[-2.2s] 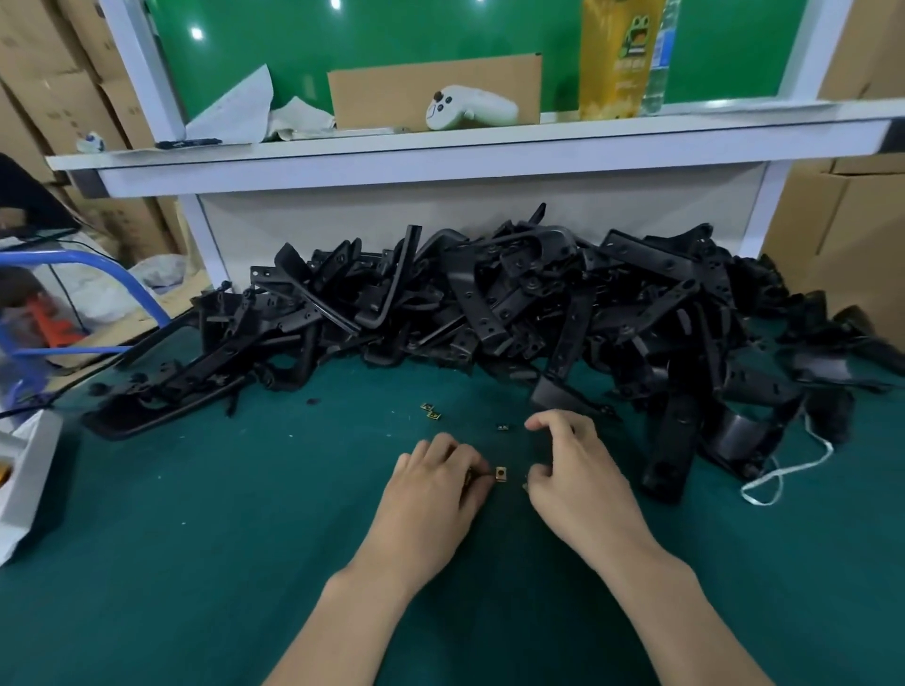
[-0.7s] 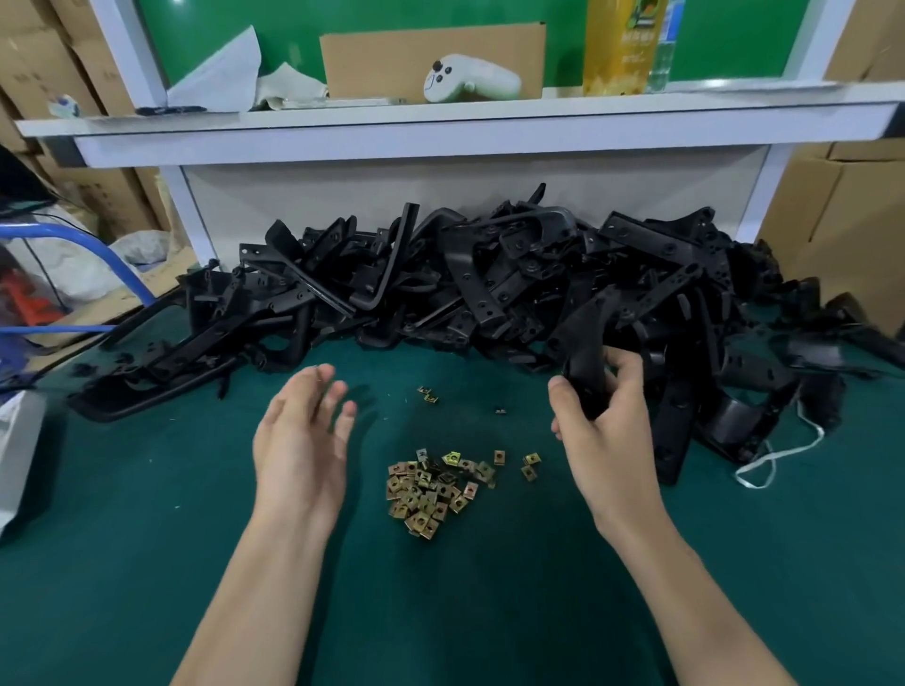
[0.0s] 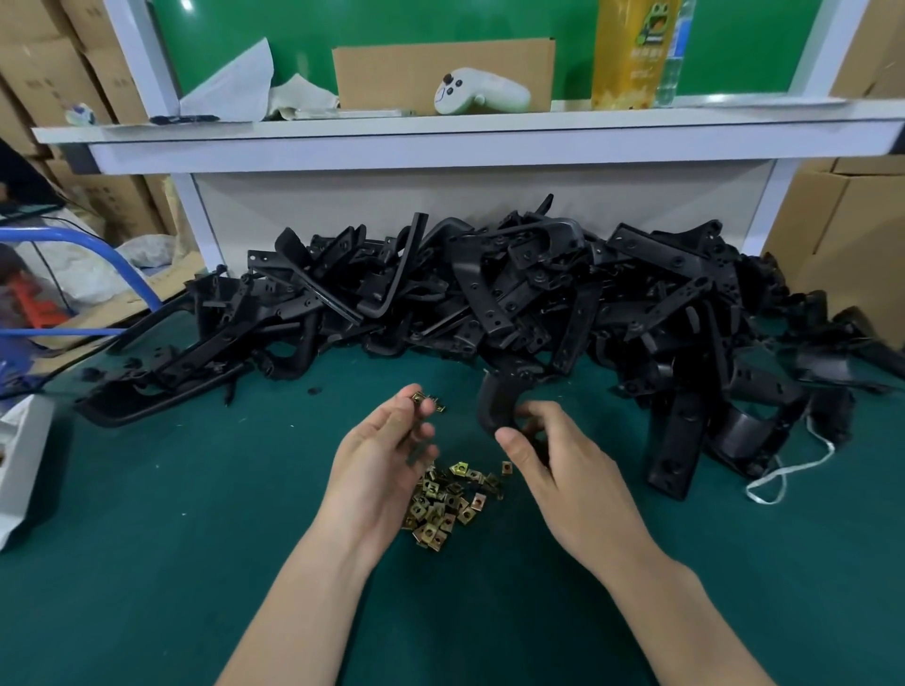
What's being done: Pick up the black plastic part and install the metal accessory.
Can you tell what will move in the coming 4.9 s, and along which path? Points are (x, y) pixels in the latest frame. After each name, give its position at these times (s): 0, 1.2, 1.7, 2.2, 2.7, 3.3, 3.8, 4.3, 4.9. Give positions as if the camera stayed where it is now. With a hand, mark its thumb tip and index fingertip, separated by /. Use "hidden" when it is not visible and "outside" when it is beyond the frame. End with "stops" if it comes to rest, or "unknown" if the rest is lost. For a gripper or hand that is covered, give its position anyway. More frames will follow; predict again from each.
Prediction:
black plastic bracket: (509, 406) (511, 441) (510, 444) (508, 449) (510, 449) (508, 449) (505, 453) stops
brass clip nut: (417, 400) (422, 388) (419, 392) (417, 399) (429, 396) (433, 387) (431, 393) (419, 396) (450, 407)
left hand: (410, 400)/(424, 385) (420, 397)/(432, 384) (416, 395)/(440, 392) (418, 398)/(424, 390) (422, 391)/(441, 387) (430, 398)/(442, 379) (426, 395)/(432, 398) (420, 399)/(426, 403) (437, 405)/(447, 395)
right hand: (508, 432)/(515, 408) (480, 462)/(501, 434) (480, 464)/(498, 435) (481, 468)/(493, 440) (481, 468)/(491, 440) (481, 469)/(495, 442) (479, 472)/(492, 444) stops

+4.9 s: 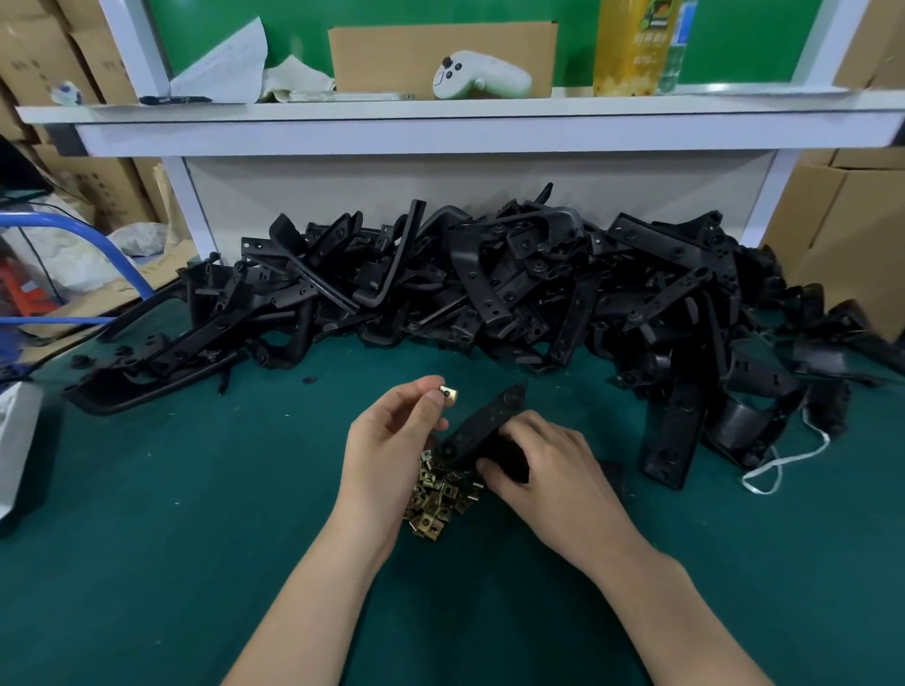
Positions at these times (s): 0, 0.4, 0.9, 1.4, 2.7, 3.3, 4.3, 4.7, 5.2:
black plastic bracket: (499, 443) (494, 447) (491, 447) (490, 448) (494, 442) (511, 435) (572, 379) (572, 377) (520, 415)
brass clip nut: (448, 396) (465, 402) (468, 408) (468, 406) (481, 418) (504, 418) (591, 358) (594, 356) (527, 379)
left hand: (435, 394)/(446, 384) (452, 397)/(461, 389) (456, 401)/(467, 396) (456, 402)/(465, 396) (493, 438)/(481, 417) (437, 444)/(445, 416) (540, 459)/(533, 447) (470, 438)/(483, 421) (424, 396)/(431, 370)
right hand: (478, 462)/(489, 438) (471, 466)/(475, 434) (471, 472)/(475, 438) (470, 470)/(475, 438) (469, 473)/(471, 436) (489, 449)/(493, 429) (551, 389)/(554, 387) (551, 387)/(551, 381) (508, 425)/(515, 411)

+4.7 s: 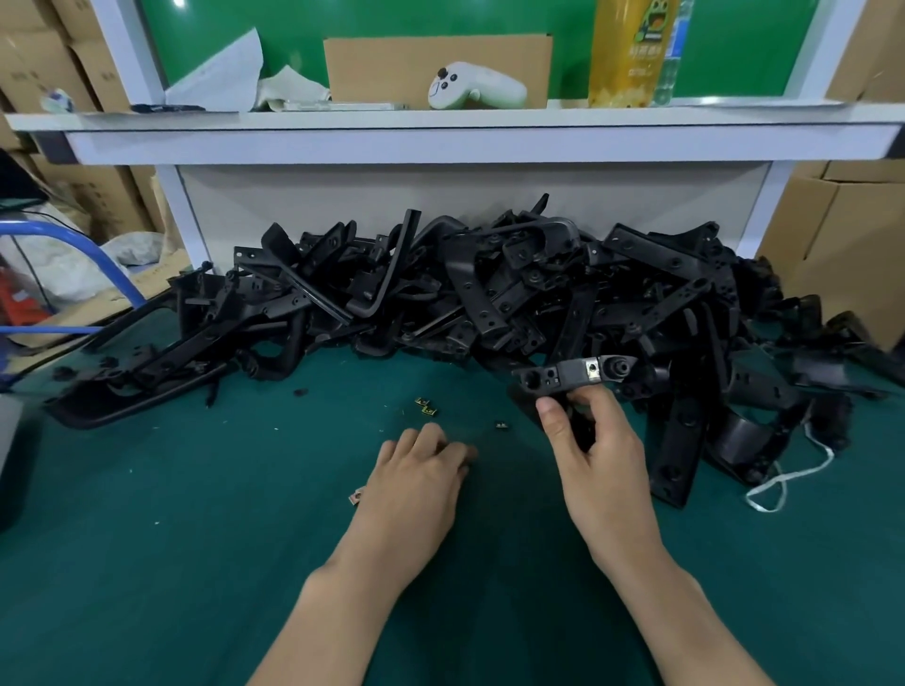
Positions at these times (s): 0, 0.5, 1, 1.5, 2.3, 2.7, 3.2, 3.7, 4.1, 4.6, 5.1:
black plastic bracket: (570, 390) (516, 430) (513, 430) stops
brass clip nut: (593, 369) (523, 392) (522, 389) (523, 390) (522, 390) (522, 391) (518, 395) stops
brass clip nut: hidden (418, 402) (418, 398) (418, 395) (440, 389) (428, 387) (411, 399) (429, 396) (420, 380) stops
left hand: (464, 454)/(478, 436) (417, 410)/(424, 384) (419, 402)/(424, 381) (418, 407)/(423, 375) (433, 398)/(445, 379) (422, 392)/(442, 377) (417, 404)/(420, 387) (429, 411)/(436, 378) (417, 392)/(430, 371) (421, 391)/(430, 368) (419, 393)/(424, 366)
right hand: (548, 402)/(548, 395) (503, 440)/(511, 426) (501, 436)/(507, 426) (505, 437)/(509, 422) (502, 438)/(507, 426) (502, 439)/(506, 426) stops

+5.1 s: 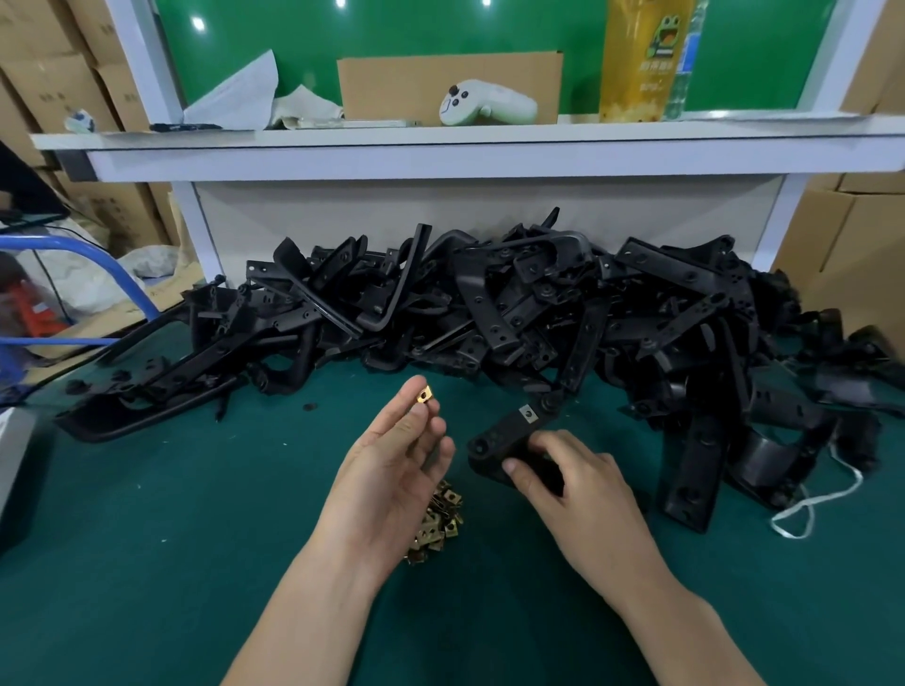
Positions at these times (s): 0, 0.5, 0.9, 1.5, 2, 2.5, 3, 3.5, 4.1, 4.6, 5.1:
brass clip nut: (527, 413) (527, 413) (528, 414) (517, 423) (516, 424) (515, 425) stops
brass clip nut: (424, 395) (416, 414) (416, 413) (471, 432) (477, 441) (473, 439) (476, 445) (478, 449) (477, 449) (476, 449) (483, 458)
left hand: (430, 410)/(435, 383) (424, 426)/(427, 384) (423, 420)/(430, 387) (461, 418)/(473, 404) (469, 426)/(482, 410) (466, 424)/(479, 410) (469, 427)/(481, 422) (474, 438)/(484, 431) (478, 442)/(487, 434) (505, 467)/(481, 442) (505, 471)/(489, 455)
right hand: (512, 465)/(516, 449) (512, 465)/(515, 447) (513, 465)/(515, 448) (500, 474)/(505, 459) (500, 476)/(505, 455) (498, 474)/(506, 456) (498, 476)/(503, 458) (501, 474)/(500, 462) (501, 476)/(499, 467) (502, 475)/(498, 453) (501, 474)/(496, 458)

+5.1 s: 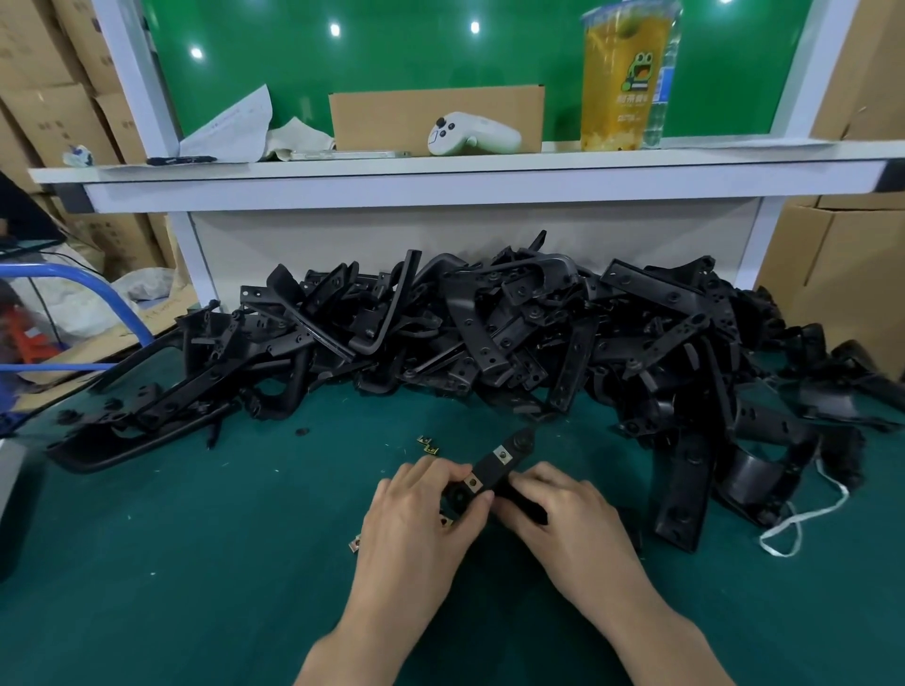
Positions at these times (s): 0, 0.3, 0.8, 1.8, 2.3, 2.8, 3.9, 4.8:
black plastic bracket: (501, 480) (503, 477) (501, 479) (483, 411) (487, 378) (481, 374) (522, 498) (529, 509)
brass clip nut: (502, 454) (505, 451) (502, 455) (503, 449) (504, 445) (509, 440) (527, 441) (527, 450)
brass clip nut: (472, 482) (474, 478) (471, 483) (464, 461) (460, 448) (464, 448) (477, 448) (480, 460)
left hand: (494, 495)/(478, 479) (496, 492)/(483, 470) (492, 500)/(470, 494) (463, 472)/(459, 462) (469, 467)/(461, 412) (473, 467)/(457, 412) (497, 470)/(481, 437) (497, 485)/(481, 457)
right hand: (491, 498)/(487, 481) (493, 495)/(490, 481) (490, 502)/(491, 483) (511, 438)/(502, 423) (514, 452)/(507, 412) (502, 452)/(510, 405) (509, 465)/(521, 432) (507, 469)/(518, 439)

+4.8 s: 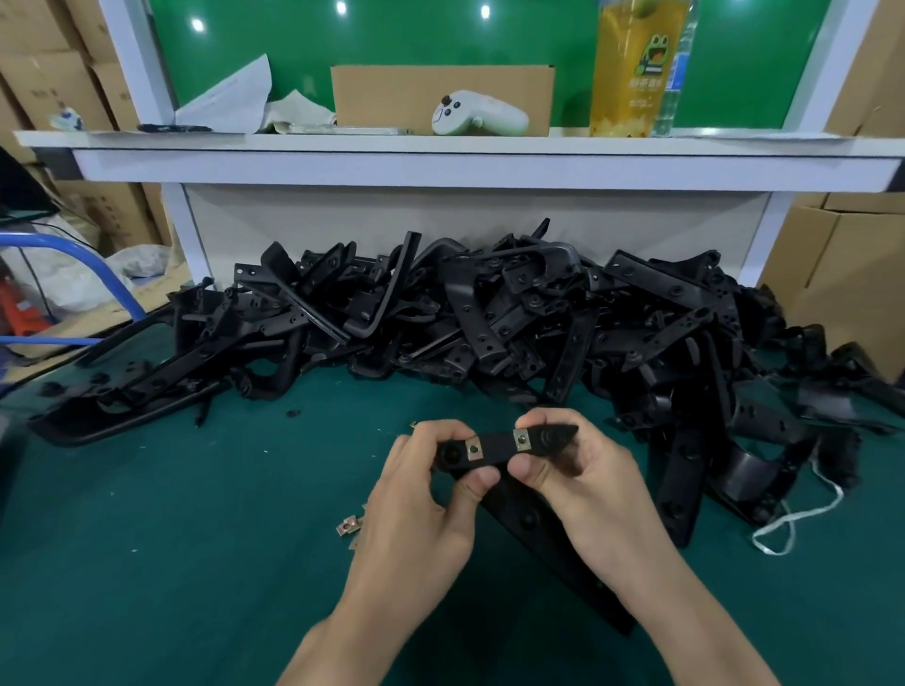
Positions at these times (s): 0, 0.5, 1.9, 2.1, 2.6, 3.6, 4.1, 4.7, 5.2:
black plastic bracket: (522, 501) (517, 505) (508, 506) (515, 501) (483, 426) (515, 503) (603, 568) hidden hidden
brass clip nut: (522, 440) (516, 445) (517, 428) (521, 426) (522, 427) (525, 429) (592, 476) hidden hidden
brass clip nut: (474, 448) (467, 455) (466, 427) (466, 429) (464, 460) (468, 429) (525, 493) hidden hidden
left hand: (489, 474)/(475, 446) (480, 471)/(479, 454) (481, 449)/(454, 410) (482, 454)/(453, 414) (465, 463)/(443, 450) (487, 458)/(465, 409) (542, 519)/(532, 485) unknown
right hand: (501, 459)/(513, 429) (494, 461)/(510, 432) (512, 453)/(510, 413) (512, 452)/(514, 411) (504, 472)/(507, 462) (501, 457)/(514, 413) (569, 503)/(571, 473) unknown

